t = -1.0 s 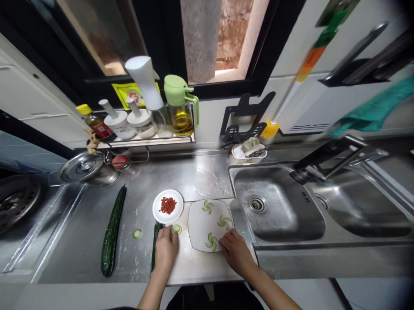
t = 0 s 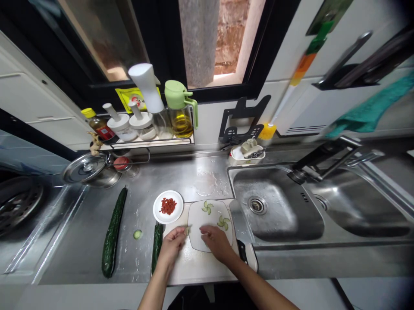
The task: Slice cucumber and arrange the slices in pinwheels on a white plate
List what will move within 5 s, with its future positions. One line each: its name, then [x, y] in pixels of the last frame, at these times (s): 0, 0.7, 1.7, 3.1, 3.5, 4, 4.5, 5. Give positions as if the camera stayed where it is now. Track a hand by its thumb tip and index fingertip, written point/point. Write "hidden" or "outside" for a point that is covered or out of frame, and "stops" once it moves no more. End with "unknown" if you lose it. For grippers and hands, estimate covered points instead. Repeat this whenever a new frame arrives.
thin cucumber slice: [188, 230] [196, 231] [194, 223] stops
thin cucumber slice: [179, 230] [179, 230] [179, 230] [179, 230] [179, 229] [180, 230] [184, 228] [193, 232]
left hand: [189, 231]/[188, 231] [195, 228]/[195, 229] [190, 225]/[192, 222] [177, 232]/[178, 230] [177, 232]/[178, 228] [178, 232]/[179, 231] [182, 232]/[182, 234] [193, 228]/[194, 234]
right hand: [206, 236]/[202, 232] [203, 234]/[201, 236] [201, 220]/[199, 222] [206, 235]/[204, 238] [206, 238]/[205, 240] [207, 240]/[205, 242] [204, 239]/[200, 239] [200, 234]/[196, 236]

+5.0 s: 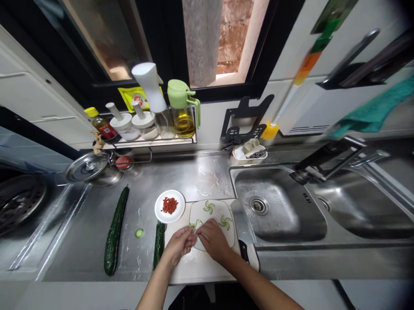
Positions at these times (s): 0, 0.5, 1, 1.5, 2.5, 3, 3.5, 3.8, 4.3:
thin cucumber slice: [195, 232] [199, 230] [197, 222] stops
left hand: [195, 228]/[195, 233] [199, 229]/[198, 225] [195, 220]/[197, 220] [195, 219]/[199, 220] [193, 217]/[197, 217] [160, 213]/[162, 210] [167, 215]/[169, 214] [192, 224]/[195, 226] [197, 225]/[200, 225]
right hand: [201, 234]/[197, 236] [206, 233]/[202, 232] [205, 228]/[201, 231] [204, 227]/[201, 230] [204, 228]/[201, 231] [207, 232]/[204, 236] [209, 233]/[206, 237] [208, 232]/[204, 233] [205, 228]/[199, 227]

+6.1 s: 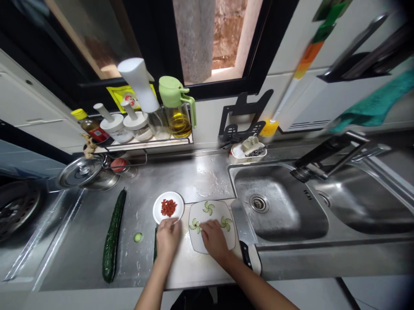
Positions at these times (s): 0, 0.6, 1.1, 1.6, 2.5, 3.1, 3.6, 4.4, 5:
left hand: [178, 223]/[180, 220] [164, 212]/[165, 210] [181, 214]/[183, 214] [209, 209]/[211, 216] [208, 208]/[210, 212] [189, 212]/[192, 214] [166, 211]/[166, 211] [185, 217]/[187, 217] [227, 226]/[229, 229]
right hand: [206, 231]/[200, 229] [209, 233]/[203, 232] [212, 231]/[207, 230] [218, 220]/[214, 214] [216, 217]/[211, 210] [218, 218]/[213, 212] [214, 227]/[208, 223] [232, 227]/[226, 222] [238, 230]/[232, 226]

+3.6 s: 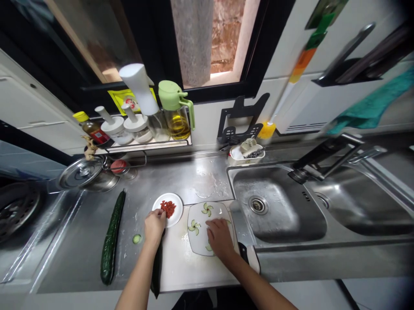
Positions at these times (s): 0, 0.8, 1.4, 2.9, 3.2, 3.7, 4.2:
left hand: [165, 212]/[165, 213] [184, 218]/[186, 218] [225, 227]/[228, 230] [224, 227]/[227, 227] stops
right hand: [212, 229]/[207, 224] [230, 228]/[224, 223] [236, 232]/[231, 228] [232, 228]/[227, 225] stops

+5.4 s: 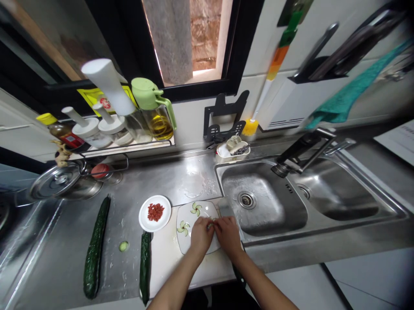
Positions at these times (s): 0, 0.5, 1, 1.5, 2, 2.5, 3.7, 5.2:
left hand: [212, 227]/[216, 223] [211, 226]/[215, 223] [166, 224]/[168, 222] [151, 219]/[153, 213] [152, 221]/[152, 219] [160, 228]/[161, 227] [199, 245]/[203, 248] [198, 245]/[200, 246]
right hand: [219, 225]/[216, 226] [221, 225]/[218, 225] [214, 230]/[211, 233] [209, 235]/[206, 239] [208, 235]/[205, 239] [210, 237]/[207, 239] [209, 247]/[205, 248] [211, 245]/[207, 248]

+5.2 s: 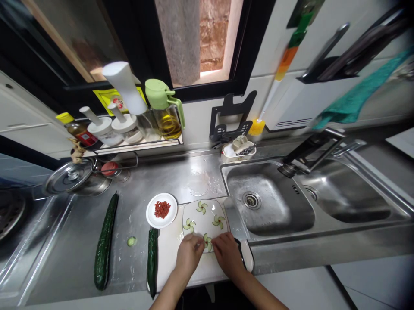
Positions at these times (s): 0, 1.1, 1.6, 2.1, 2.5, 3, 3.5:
left hand: [204, 242]/[207, 243] [206, 243]/[208, 245] [188, 237]/[189, 234] [189, 235]/[186, 233] [191, 236]/[191, 232] [189, 235]/[189, 230] [180, 238]/[180, 232]
right hand: [217, 243]/[214, 246] [217, 245]/[212, 246] [227, 237]/[222, 232] [231, 230]/[227, 223] [231, 230]/[226, 223] [229, 228]/[224, 221] [222, 231]/[221, 219]

